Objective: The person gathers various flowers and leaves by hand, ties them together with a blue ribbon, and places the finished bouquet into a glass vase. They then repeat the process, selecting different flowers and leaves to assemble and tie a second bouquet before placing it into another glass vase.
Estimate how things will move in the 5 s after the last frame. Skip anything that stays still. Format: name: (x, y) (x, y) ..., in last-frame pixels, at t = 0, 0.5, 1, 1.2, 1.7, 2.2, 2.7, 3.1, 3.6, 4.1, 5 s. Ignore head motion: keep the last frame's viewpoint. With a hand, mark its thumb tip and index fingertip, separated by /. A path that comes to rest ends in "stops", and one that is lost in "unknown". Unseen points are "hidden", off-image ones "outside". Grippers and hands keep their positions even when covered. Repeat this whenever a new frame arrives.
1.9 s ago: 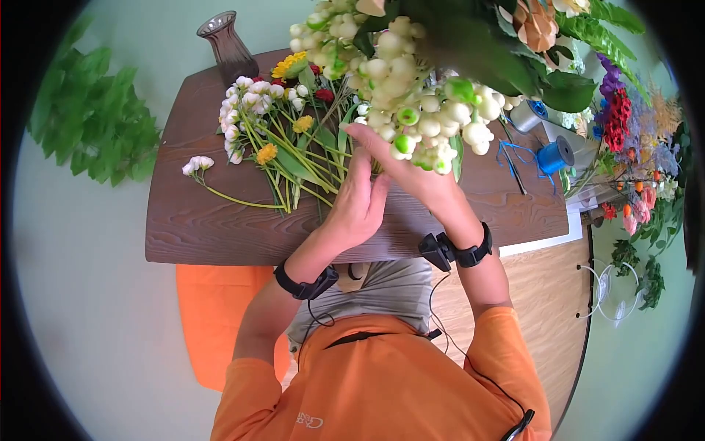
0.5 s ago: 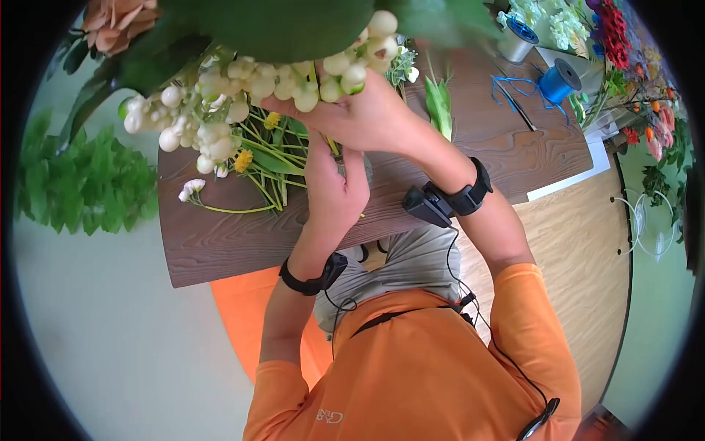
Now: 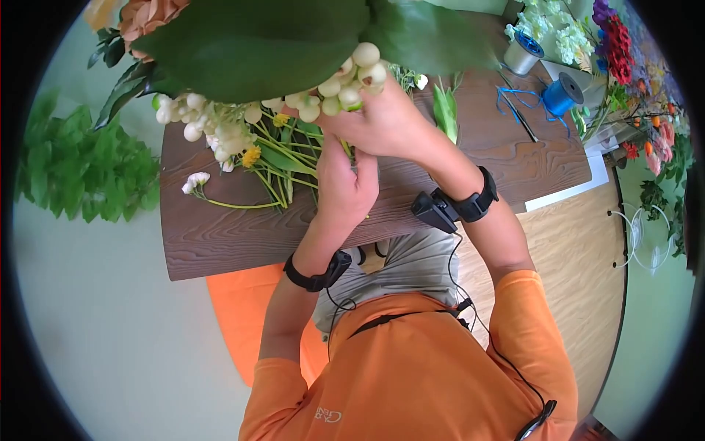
peach rose bouquet with ferns and white berries: (270, 50) (313, 34) (331, 43) (375, 42) (400, 42) (380, 23) (420, 25) (394, 39) (396, 59) (418, 76) (427, 70)
left hand: (365, 146)/(349, 119) (351, 143)/(357, 123) (366, 157)/(357, 134) (363, 159)/(358, 126) (369, 163)/(366, 136) (364, 150)/(350, 128) (384, 148)/(362, 127) (380, 163)/(373, 145) (379, 164)/(372, 151) (379, 160)/(374, 137) (377, 194)/(362, 156)
right hand: (313, 114)/(316, 99) (319, 116)/(321, 106) (344, 123)/(339, 108) (346, 137)/(344, 115) (365, 139)/(363, 117) (357, 121)/(350, 107) (394, 139)/(391, 111) (380, 137)/(378, 93) (400, 157)/(396, 135) (390, 182)/(382, 165) (380, 155)/(369, 141)

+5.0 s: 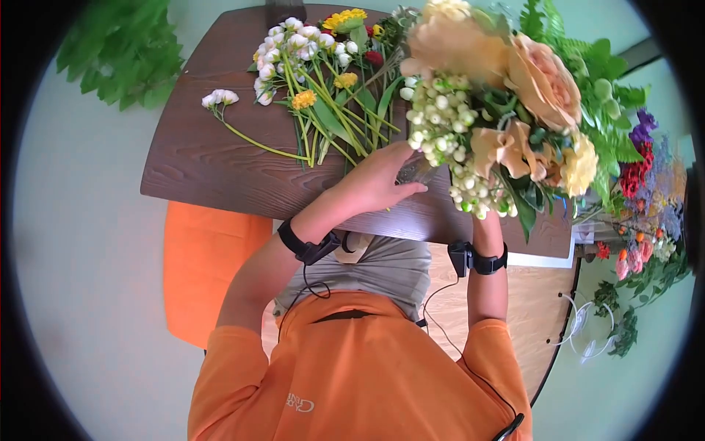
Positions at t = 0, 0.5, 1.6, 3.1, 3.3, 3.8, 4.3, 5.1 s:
peach rose bouquet with ferns and white berries: (507, 116) (478, 126) (503, 126) (538, 8) (549, 24) outside outside outside
small clear glass vase with pink ribbon: (414, 171) hidden hidden (442, 207) (433, 219) (391, 98) outside (367, 15)
left hand: (417, 194)/(417, 154) (420, 189)/(415, 172) (431, 192)/(419, 177) (447, 125)/(456, 157) (443, 136)/(458, 174) (390, 35)/(405, 56) outside outside
right hand: (430, 161)/(428, 145) (474, 161)/(477, 146) (466, 158)/(469, 145) (461, 198)/(464, 146) (490, 159)/(488, 129) (456, 109)/(443, 101) (410, 96)/(409, 91) (405, 102)/(407, 96)

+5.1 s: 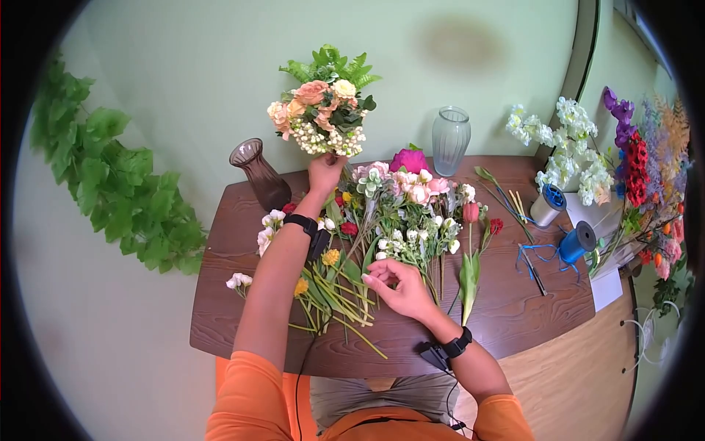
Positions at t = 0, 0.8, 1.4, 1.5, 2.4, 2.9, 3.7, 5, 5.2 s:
peach rose bouquet with ferns and white berries: (323, 108) (340, 104) stops
small clear glass vase with pink ribbon: (336, 180) (346, 181) (351, 177) stops
pink and lilac rose bunch with gray leaves: (391, 187) (391, 187) (391, 187) (391, 187) (391, 187) (392, 190) (400, 201) (404, 196) (364, 180)
left hand: (345, 158)/(341, 157) (363, 160)/(353, 156) (348, 267)/(346, 259) (353, 290)/(349, 282) (335, 261)/(333, 247) (359, 238)/(354, 237) (400, 276)/(409, 278) (386, 275)/(401, 273) (359, 266)/(373, 268)
right hand: (368, 280)/(371, 271) (369, 279)/(373, 275) (376, 273)/(378, 279) (378, 270)/(380, 276) (420, 259)/(427, 266) (415, 251)/(422, 260) (404, 260)/(394, 259) (404, 261)/(394, 258) (446, 250)/(449, 253)

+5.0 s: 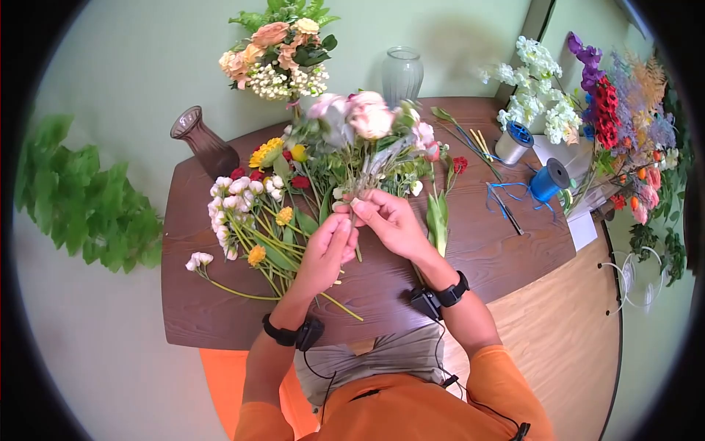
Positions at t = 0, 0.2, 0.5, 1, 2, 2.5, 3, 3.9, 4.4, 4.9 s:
pink and lilac rose bunch with gray leaves: (355, 138) (307, 125) (232, 155) (216, 169) (215, 171) (215, 169) (223, 164) (251, 151) (273, 145) (272, 142)
pink and white rose bunch with gray leaves: (397, 136) (397, 136) (397, 136) (397, 136) (394, 132) (389, 110) (430, 92) (343, 136) (357, 144) (340, 132)
red tulip with green leaves: (436, 209) (436, 209) (436, 209) (429, 187) (416, 219) stops
left hand: (344, 225)/(360, 220) (312, 218)/(329, 219) (283, 218)/(299, 212) (269, 220)/(283, 211) (272, 221)/(285, 213) (271, 220)/(283, 211) (288, 219)/(299, 211) (319, 223)/(315, 220) (330, 233)/(322, 225) (327, 226)/(331, 231)
right hand: (360, 205)/(350, 204) (407, 189)/(412, 192) (427, 200)/(443, 202) (406, 204)/(419, 199) (400, 189)/(399, 197) (400, 180)/(402, 180) (422, 169)/(414, 164) (327, 204)/(338, 183) (335, 205)/(340, 197) (325, 212)/(340, 190)

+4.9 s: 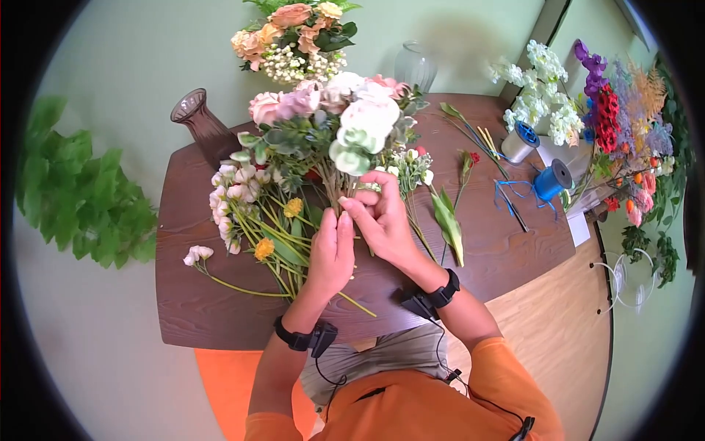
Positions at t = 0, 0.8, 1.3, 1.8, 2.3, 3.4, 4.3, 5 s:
pink and lilac rose bunch with gray leaves: (292, 127) (190, 136) (182, 154) (180, 161) (185, 162) (192, 160) (232, 142) (245, 138)
pink and white rose bunch with gray leaves: (358, 121) (245, 84) (228, 105) (221, 107) (227, 109) (234, 109) (274, 115) (269, 112)
red tulip with green leaves: (443, 212) (448, 206) (470, 176) (437, 192) stops
white bud bunch with thick green stem: (344, 147) (344, 147) (344, 147) (344, 147) (344, 142) (454, 119) (357, 105) (338, 114)
left hand: (346, 218)/(348, 224) (274, 200)/(291, 206) (259, 213)/(273, 217) (261, 216)/(276, 218) (259, 217)/(274, 219) (262, 213)/(277, 216) (293, 213)/(297, 220) (301, 213)/(313, 223)
right hand: (347, 204)/(361, 181) (455, 226)/(464, 220) (468, 201)/(478, 200) (413, 217)/(425, 219) (368, 200)/(376, 205) (406, 197)/(396, 187) (304, 206)/(304, 200) (312, 199)/(320, 187)

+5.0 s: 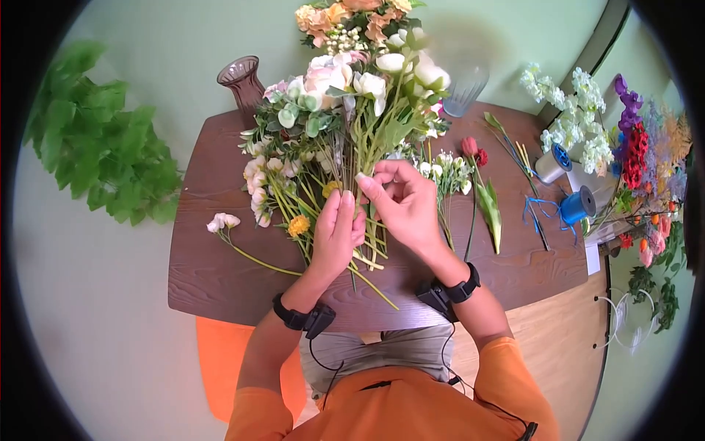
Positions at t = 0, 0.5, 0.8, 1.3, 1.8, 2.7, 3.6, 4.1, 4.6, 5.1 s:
pink and lilac rose bunch with gray leaves: (303, 110) (319, 108) (316, 106) (345, 116) (336, 131) (199, 143) (209, 141) (206, 139) stops
pink and white rose bunch with gray leaves: (333, 88) (345, 88) (343, 86) (379, 101) (369, 112) (217, 103) (226, 101) stops
white bud bunch with thick green stem: (397, 105) (403, 108) (405, 105) (445, 124) (441, 126) (265, 87) (279, 84) stops
small white flower bunch with thin stem: (446, 176) (446, 176) (446, 176) (446, 176) (446, 176) (446, 176) (432, 181) (463, 150) stops
left hand: (349, 195)/(359, 207) (363, 201)/(380, 201) (368, 206)/(380, 202) (382, 219)/(392, 209) (377, 226)/(394, 226) (295, 191)/(309, 180) (305, 192)/(318, 182) stops
right hand: (365, 183)/(372, 172) (381, 171)/(388, 176) (377, 172)/(383, 175) (373, 179)/(353, 204) (371, 190)/(352, 221) (454, 225)/(464, 229) (467, 223)/(473, 226) (491, 205)/(486, 211) (455, 193)/(462, 184) (385, 213)/(395, 210)

